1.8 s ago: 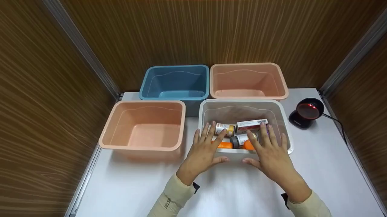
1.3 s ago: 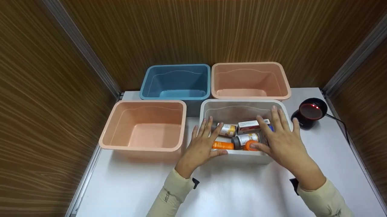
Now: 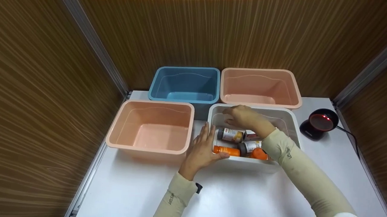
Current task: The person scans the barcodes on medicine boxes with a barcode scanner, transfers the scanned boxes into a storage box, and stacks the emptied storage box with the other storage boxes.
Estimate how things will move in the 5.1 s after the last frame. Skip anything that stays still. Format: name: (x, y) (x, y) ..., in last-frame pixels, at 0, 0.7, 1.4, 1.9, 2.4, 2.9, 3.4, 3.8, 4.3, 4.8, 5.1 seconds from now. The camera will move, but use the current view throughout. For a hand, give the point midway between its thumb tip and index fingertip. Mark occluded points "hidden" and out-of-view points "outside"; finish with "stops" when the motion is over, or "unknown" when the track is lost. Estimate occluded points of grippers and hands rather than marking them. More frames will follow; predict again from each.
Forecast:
white and yellow pill bottle with gray cap: (230, 135) (230, 137) (230, 136) (230, 136) (230, 124) (239, 119) (258, 113) (274, 108) (306, 111) (321, 121) (321, 129)
right hand: (227, 117) (222, 130) (225, 137) (225, 134) (227, 120) (238, 112) (259, 106) (280, 102) (311, 104) (326, 113) (328, 121)

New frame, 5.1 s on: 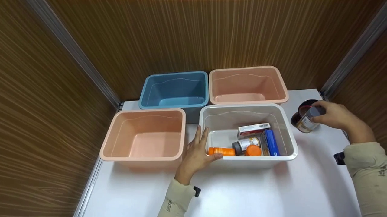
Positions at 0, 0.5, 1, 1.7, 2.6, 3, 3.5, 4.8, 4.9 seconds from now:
white and yellow pill bottle with gray cap: (309, 120) (310, 118) (309, 120) (302, 118) (302, 116) (302, 111) (319, 126) (307, 116) (306, 115)
right hand: (315, 112) (316, 109) (309, 110) (308, 111) (307, 108) (309, 102) (318, 116) (314, 107) (314, 109)

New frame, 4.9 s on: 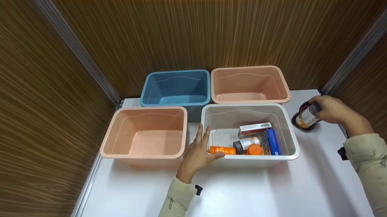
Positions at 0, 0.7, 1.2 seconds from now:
white and yellow pill bottle with gray cap: (308, 116) (308, 115) (294, 97)
right hand: (316, 109) (316, 108) (297, 86)

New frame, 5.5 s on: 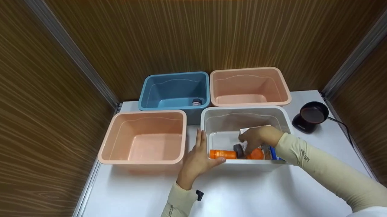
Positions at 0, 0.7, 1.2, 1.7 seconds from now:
large orange pill bottle: (256, 154) (263, 155) (247, 131) (253, 93)
right hand: (247, 149) (258, 156) (248, 126) (259, 90)

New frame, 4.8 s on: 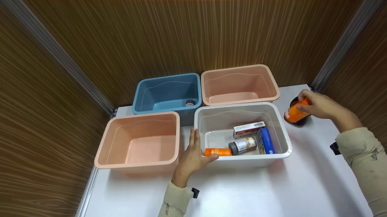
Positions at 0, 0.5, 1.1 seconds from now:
large orange pill bottle: (299, 111) (309, 120) (299, 102)
right hand: (301, 104) (307, 114) (299, 93)

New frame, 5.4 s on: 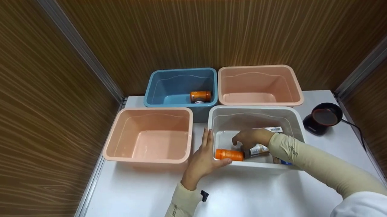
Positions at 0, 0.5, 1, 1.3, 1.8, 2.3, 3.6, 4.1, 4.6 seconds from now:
white and yellow pill bottle with gray cap: (256, 150) (253, 150) (245, 142) (245, 133) (264, 125) (290, 116) (319, 133) (321, 128) (326, 131)
right hand: (242, 147) (248, 152) (245, 140) (246, 129) (265, 117) (294, 112) (324, 126) (326, 125) (329, 121)

